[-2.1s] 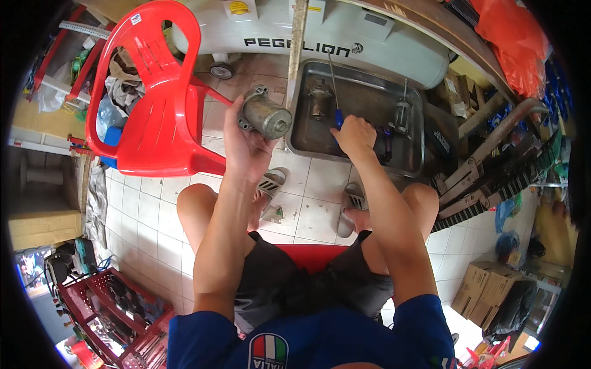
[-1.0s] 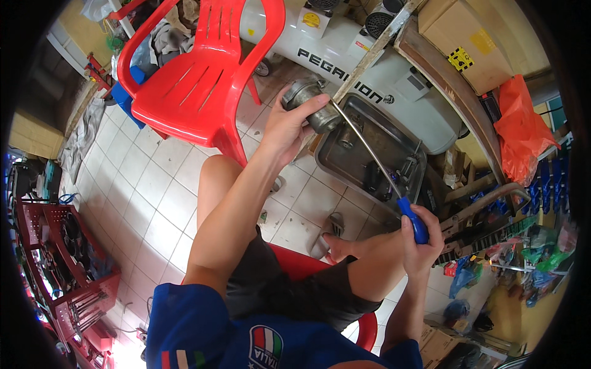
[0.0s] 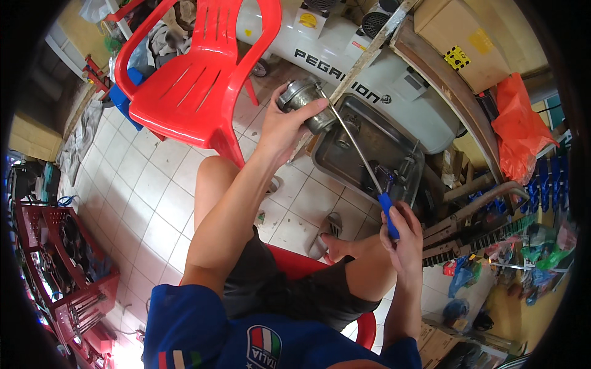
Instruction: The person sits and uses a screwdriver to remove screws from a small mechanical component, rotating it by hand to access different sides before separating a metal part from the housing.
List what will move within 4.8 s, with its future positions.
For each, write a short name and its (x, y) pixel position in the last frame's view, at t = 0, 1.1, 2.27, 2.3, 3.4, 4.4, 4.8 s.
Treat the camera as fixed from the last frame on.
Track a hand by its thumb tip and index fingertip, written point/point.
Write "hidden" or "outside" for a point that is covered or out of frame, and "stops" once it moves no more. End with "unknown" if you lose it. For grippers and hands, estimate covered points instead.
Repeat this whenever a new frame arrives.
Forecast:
long blue-handled screwdriver: (365, 161) (369, 159) (368, 158) (370, 159) (373, 154) stops
left hand: (324, 104)/(297, 86) (325, 108)/(300, 94) (324, 110)/(293, 97) stops
right hand: (393, 210)/(387, 206) (400, 206)/(410, 189) (408, 202)/(422, 184) (411, 199)/(420, 184) (424, 194)/(432, 177) (419, 185)/(418, 173) (423, 187)/(421, 175)

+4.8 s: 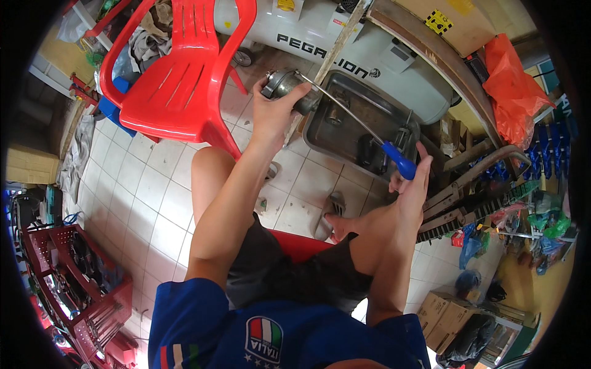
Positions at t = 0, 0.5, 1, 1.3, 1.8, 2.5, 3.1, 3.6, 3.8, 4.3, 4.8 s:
gray metal starter motor: (293, 89) (293, 92) (294, 95) (296, 93) (293, 93) (295, 94) (295, 96) (274, 86) (274, 86) (274, 86) (269, 83)
long blue-handled screwdriver: (362, 124) (369, 124) (370, 134) (367, 127) (371, 127) (369, 129) (369, 128) (349, 110) (360, 108) (352, 110) (343, 109)
left hand: (311, 84)/(276, 77) (312, 88)/(279, 80) (310, 90)/(279, 85) (314, 91)/(279, 82) (312, 90)/(278, 82) (312, 91)/(278, 84) (315, 96)/(280, 86) (288, 78)/(264, 74) (287, 77)/(261, 72) (285, 77)/(265, 75) (283, 78)/(255, 73)
right hand: (420, 155)/(418, 144) (430, 161)/(431, 143) (434, 165)/(430, 144) (419, 161)/(423, 147) (435, 163)/(430, 146) (435, 167)/(432, 147) (421, 160)/(432, 146) (414, 141)/(407, 129) (419, 138)/(424, 122) (419, 136)/(426, 118) (407, 130)/(399, 121)

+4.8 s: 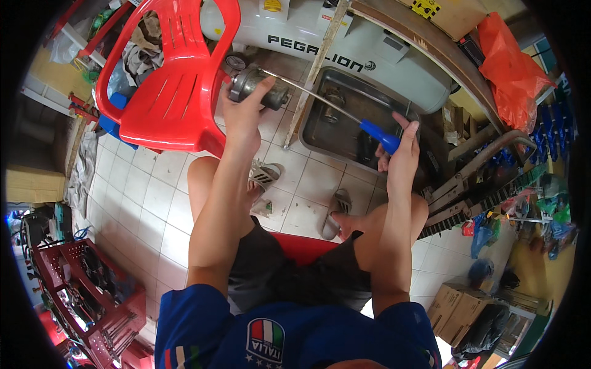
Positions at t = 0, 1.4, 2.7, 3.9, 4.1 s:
right hand: (404, 124)/(396, 115) (387, 135)/(387, 119) (384, 141)/(384, 129) (407, 137)/(401, 123) (389, 141)/(389, 124)

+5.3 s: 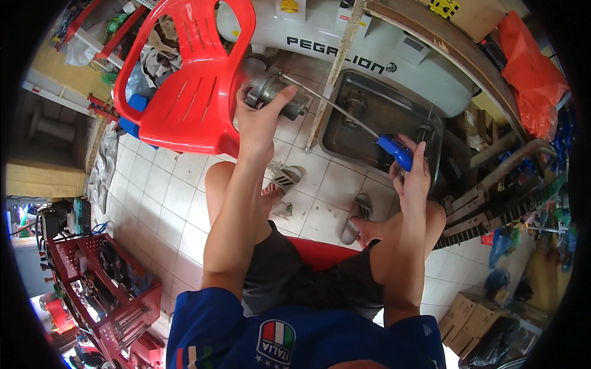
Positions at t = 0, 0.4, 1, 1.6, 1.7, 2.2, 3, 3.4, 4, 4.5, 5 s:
gray metal starter motor: (278, 95) (279, 96) (276, 97) (274, 98) (275, 96) (276, 96) (280, 98) (274, 102) (295, 122) (305, 125) (299, 119)
long blue-handled screwdriver: (351, 117) (357, 117) (358, 125) (353, 128) (352, 129) (352, 129) (392, 111) (397, 109) (377, 98) (372, 98) (372, 92)
left hand: (291, 91)/(257, 83) (292, 91)/(261, 84) (286, 89)/(272, 83) (283, 87)/(269, 83) (285, 90)/(269, 83) (288, 91)/(269, 79) (250, 77)/(288, 82) (243, 85)/(293, 87) (279, 104)/(303, 105) (292, 99)/(313, 106) (287, 96)/(308, 101)
right hand: (423, 143)/(400, 139) (413, 144)/(419, 127) (398, 162)/(412, 148) (387, 163)/(407, 141) (379, 168)/(394, 146) (389, 161)/(391, 143) (436, 150)/(427, 141) (417, 130)/(413, 123) (378, 124)/(390, 111) (371, 138)/(373, 132) (372, 135)/(373, 136)

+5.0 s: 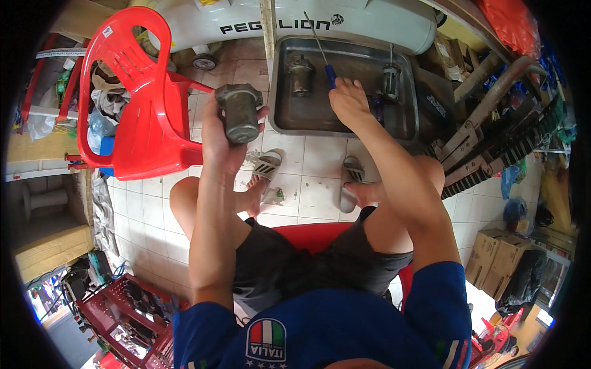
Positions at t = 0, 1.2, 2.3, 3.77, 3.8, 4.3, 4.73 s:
gray metal starter motor: (240, 112) (186, 107) (424, 240) (328, 303) (318, 315) (310, 181) (302, 119)
long blue-handled screwdriver: (322, 53) hidden (328, 64) stops
small metal screw: hidden hidden hidden hidden hidden (321, 123) (344, 117)
left hand: (217, 94)/(244, 88) (160, 99)/(182, 83) (322, 326)/(332, 299) (334, 318)/(352, 292) (334, 319)/(354, 293) (346, 181)/(337, 146) (278, 96)/(305, 93)
right hand: (334, 97)/(337, 98) (311, 93)/(319, 83) (330, 211)/(332, 202) (315, 159)/(315, 155) (315, 158)/(315, 154) (322, 129)/(320, 128) (347, 122)/(345, 111)

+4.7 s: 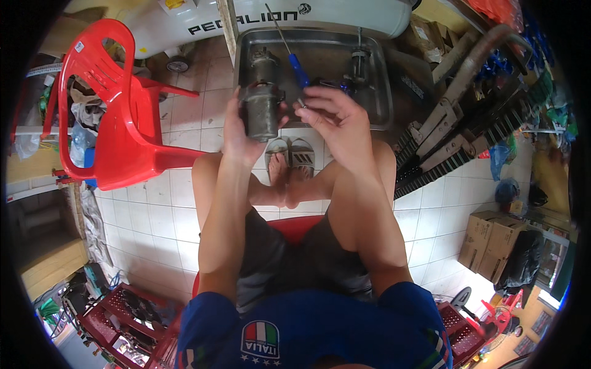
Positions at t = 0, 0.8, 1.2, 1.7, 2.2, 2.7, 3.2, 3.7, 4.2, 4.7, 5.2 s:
gray metal starter motor: (262, 111) (272, 119) (268, 118) (264, 119) (262, 119) (264, 119) (263, 116) (257, 119) (238, 112) (223, 112) (214, 110)
long blue-handled screwdriver: (287, 47) (287, 47) (287, 47) (287, 47) (287, 47) (287, 47) (287, 47) (287, 47) (289, 43) (295, 90) (279, 150)
small metal screw: (301, 103) (269, 101) (269, 100) (265, 98) hidden hidden hidden hidden hidden hidden hidden
left hand: (236, 90)/(264, 84) (244, 105)/(269, 95) (238, 101)/(264, 94) (236, 100)/(261, 95) (230, 101)/(254, 93) (230, 101)/(247, 93) (230, 103)/(247, 97) (224, 110)/(247, 101) (206, 101)/(236, 95) (213, 103)/(206, 96) (227, 106)/(197, 95)
right hand: (304, 108)/(302, 97) (273, 106)/(278, 99) (272, 105)/(277, 99) (266, 104)/(273, 98) (265, 106)/(272, 103) (265, 107)/(274, 102) (260, 107)/(270, 105) (261, 102)/(275, 98) (302, 79)/(310, 65) (321, 130)/(330, 118) (314, 186)/(321, 171)

